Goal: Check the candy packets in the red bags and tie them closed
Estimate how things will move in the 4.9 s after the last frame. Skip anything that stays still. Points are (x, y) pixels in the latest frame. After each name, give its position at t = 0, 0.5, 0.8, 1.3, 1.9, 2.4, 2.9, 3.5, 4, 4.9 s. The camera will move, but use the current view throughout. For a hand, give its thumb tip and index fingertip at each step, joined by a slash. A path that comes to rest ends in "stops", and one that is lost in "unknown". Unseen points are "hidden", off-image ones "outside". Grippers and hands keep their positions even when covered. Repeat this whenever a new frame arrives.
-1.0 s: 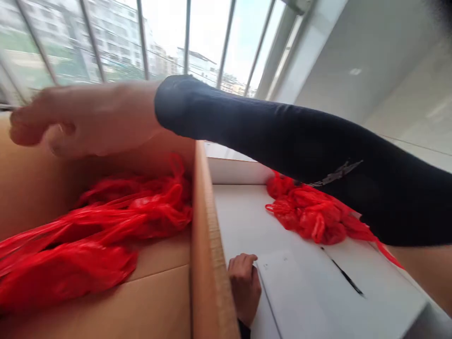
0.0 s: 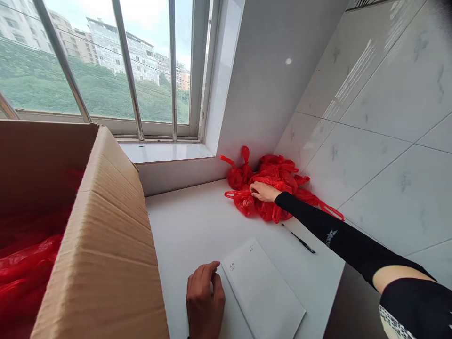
red plastic bag of candy: (244, 202) (245, 202) (250, 197) (269, 270) (279, 279) (280, 281) (276, 285) (281, 278) (276, 278) (280, 277)
left hand: (212, 274)/(220, 266) (212, 275)/(219, 266) (211, 274)/(217, 265) (223, 270)/(223, 265) (274, 286)/(267, 287) (255, 279)/(244, 287) (237, 280)/(229, 288) (276, 287)/(266, 273) (254, 302)/(251, 285) (250, 286)/(248, 293)
right hand: (251, 196)/(250, 191) (247, 199)/(247, 193) (258, 193)/(255, 188) (270, 270)/(265, 260) (281, 279)/(284, 283) (284, 271)/(289, 281) (283, 271)/(288, 282) (282, 279)/(279, 277) (286, 263)/(284, 264) (291, 255)/(288, 256)

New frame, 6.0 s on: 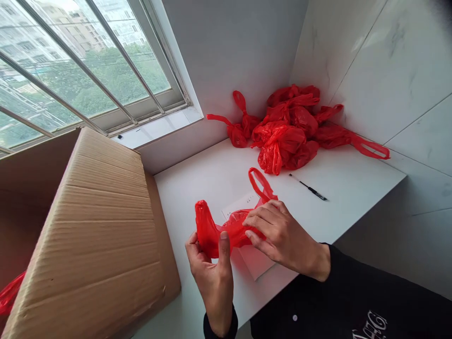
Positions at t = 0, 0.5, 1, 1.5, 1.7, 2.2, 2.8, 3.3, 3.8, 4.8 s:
red plastic bag of candy: (237, 229) (242, 236) (238, 229) (241, 228) (241, 228) (241, 229) (241, 227) (241, 226) (242, 227) (248, 229)
left hand: (223, 233)/(204, 227) (225, 245)/(213, 229) (270, 257)/(285, 250) (229, 236)/(232, 232) (230, 233)/(232, 239) (230, 230)/(227, 235) (239, 223)/(230, 219) (246, 229)/(248, 232) (229, 240)/(230, 226) (254, 233)/(257, 238)
right hand: (252, 234)/(245, 231) (258, 240)/(259, 245) (256, 232)/(250, 231) (253, 231)/(252, 223) (255, 228)/(252, 222) (258, 229)/(252, 223) (260, 229)/(254, 224) (260, 228)/(256, 218) (263, 228)/(259, 223) (271, 230)/(268, 229)

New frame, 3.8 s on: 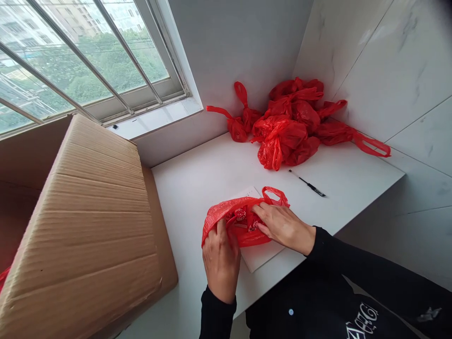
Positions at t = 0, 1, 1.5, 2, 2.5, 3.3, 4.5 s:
red plastic bag of candy: (240, 221) (246, 224) (245, 223) (247, 222) (248, 222) (249, 224) (243, 223)
left hand: (226, 233)/(228, 220) (252, 228)/(254, 232) (250, 230)/(258, 226) (251, 228)/(254, 231) (252, 224)/(255, 218) (249, 226)/(250, 215) (233, 243)/(240, 238)
right hand: (261, 222)/(257, 218) (269, 225)/(265, 223) (266, 222)/(266, 221) (268, 219)/(265, 217) (273, 225)/(274, 223) (272, 220)/(271, 213) (253, 223)/(249, 222)

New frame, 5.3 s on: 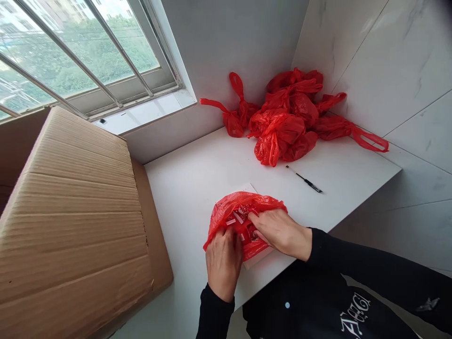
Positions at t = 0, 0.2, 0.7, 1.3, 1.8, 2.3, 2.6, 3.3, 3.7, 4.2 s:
red plastic bag of candy: (242, 223) (243, 223) (243, 224) (242, 226) (241, 227) (252, 223) (257, 229) (239, 243) (249, 248) (240, 247)
left hand: (234, 237)/(237, 240) (231, 233)/(234, 237) (233, 235)/(235, 239) (219, 235)/(209, 216) (194, 238)/(193, 260) (182, 239)/(194, 232) (221, 222)/(218, 202) (264, 247)/(260, 240) (237, 224)/(252, 227) (246, 236)/(245, 240)
right hand: (262, 230)/(254, 223) (261, 224)/(259, 221) (261, 219)/(264, 224) (264, 220)/(254, 205) (281, 191)/(281, 190) (323, 176)/(320, 169) (293, 212)/(282, 209) (249, 249)/(235, 251) (253, 222)/(236, 219) (246, 262)/(223, 211)

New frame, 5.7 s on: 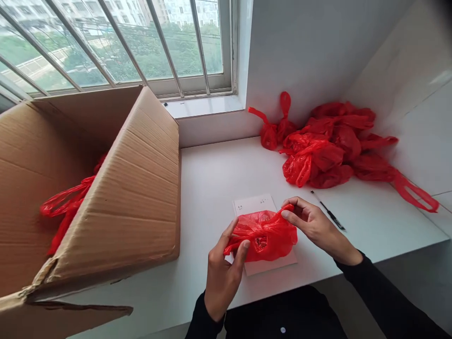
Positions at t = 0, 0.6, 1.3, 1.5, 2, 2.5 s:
red plastic bag of candy: (263, 236) (262, 234) (261, 231) (264, 229) (256, 226) (262, 225)
left hand: (245, 244)/(236, 221) (239, 248)/(239, 242) (241, 250)/(249, 259) (253, 240)/(261, 218) (259, 233)/(259, 212) (244, 229)/(255, 217)
right hand: (283, 213)/(282, 212) (291, 206)/(288, 207) (291, 194)/(288, 201) (288, 199)/(273, 197) (271, 222)/(265, 205) (285, 208)/(276, 202)

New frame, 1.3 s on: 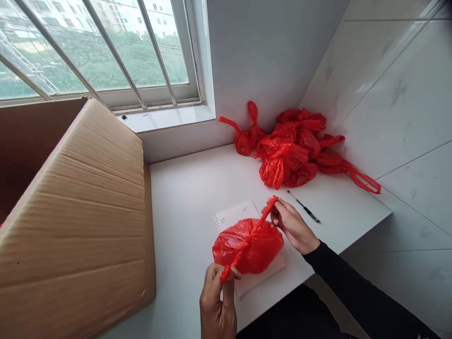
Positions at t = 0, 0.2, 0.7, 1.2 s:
left hand: (229, 274)/(239, 281) (241, 257)/(246, 231) (247, 245)/(244, 223) (230, 247)/(240, 231)
right hand: (272, 200)/(270, 207) (269, 206)/(255, 206) (258, 232)/(249, 215) (269, 215)/(259, 210)

